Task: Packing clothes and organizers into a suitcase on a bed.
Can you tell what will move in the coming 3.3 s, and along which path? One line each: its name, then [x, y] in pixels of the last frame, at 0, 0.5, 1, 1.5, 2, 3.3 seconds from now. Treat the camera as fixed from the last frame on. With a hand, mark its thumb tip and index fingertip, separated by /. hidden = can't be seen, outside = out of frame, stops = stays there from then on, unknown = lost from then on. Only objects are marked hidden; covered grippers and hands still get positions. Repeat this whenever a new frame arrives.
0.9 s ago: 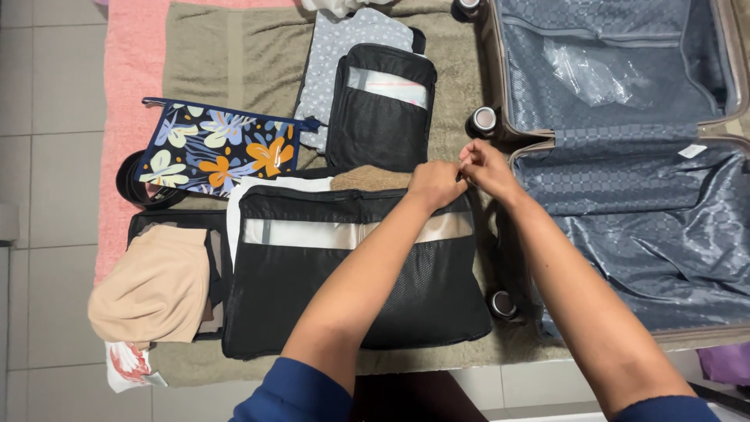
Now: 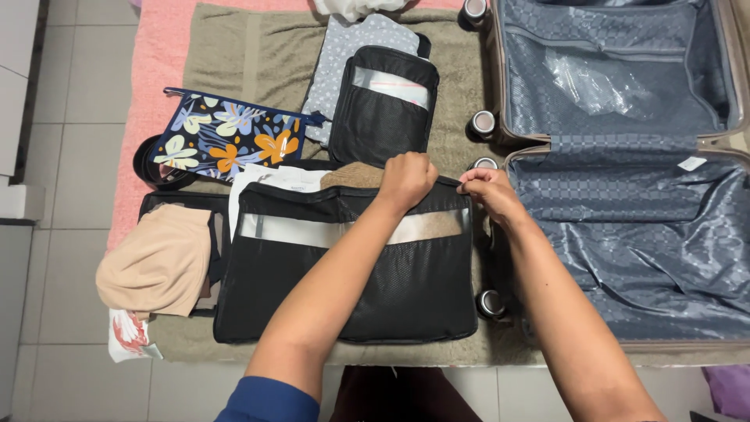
left hand: [432, 162]/[424, 170] [400, 163]/[394, 170] [387, 194]/[377, 180] [405, 196]/[405, 184] [403, 208]/[402, 193] [262, 180]/[263, 172]
right hand: [462, 188]/[461, 183] [461, 186]/[460, 181] [411, 180]/[413, 178] [416, 173]/[421, 174] [414, 174]/[421, 179] [286, 214]/[304, 188]

